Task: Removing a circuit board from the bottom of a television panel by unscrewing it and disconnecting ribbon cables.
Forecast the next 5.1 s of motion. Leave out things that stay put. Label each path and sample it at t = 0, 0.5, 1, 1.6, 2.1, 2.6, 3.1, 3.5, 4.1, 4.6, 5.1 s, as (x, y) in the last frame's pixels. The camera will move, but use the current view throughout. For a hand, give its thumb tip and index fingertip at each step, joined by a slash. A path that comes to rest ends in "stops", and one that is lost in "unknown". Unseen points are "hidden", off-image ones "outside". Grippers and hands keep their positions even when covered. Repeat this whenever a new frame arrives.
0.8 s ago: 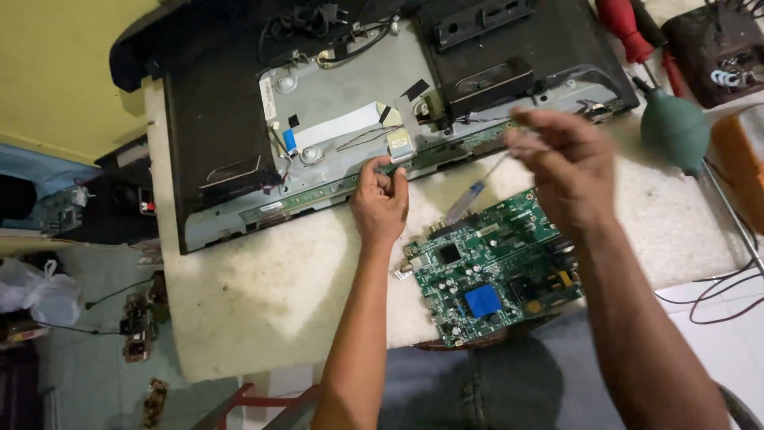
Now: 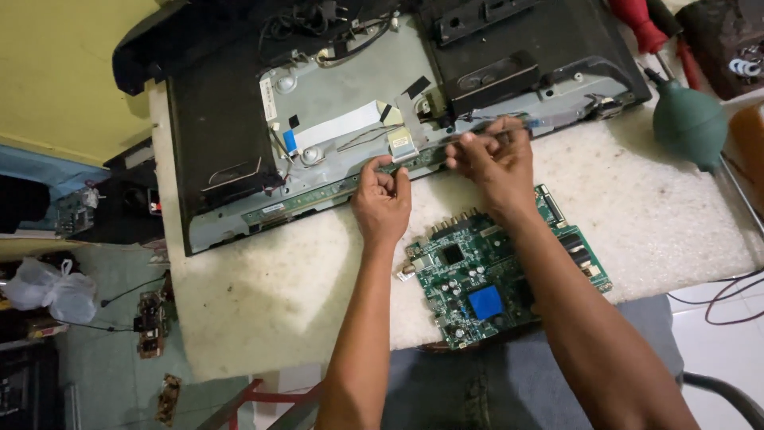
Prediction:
right hand: (468, 133)/(490, 125) (460, 131)/(476, 125) (458, 135)/(475, 127) (456, 135)/(472, 127) (459, 135)/(474, 130) (457, 133)/(474, 129) (458, 133)/(475, 129) (455, 133)/(472, 126) (456, 133)/(471, 127) (453, 133)/(469, 129) (456, 136)/(478, 135)

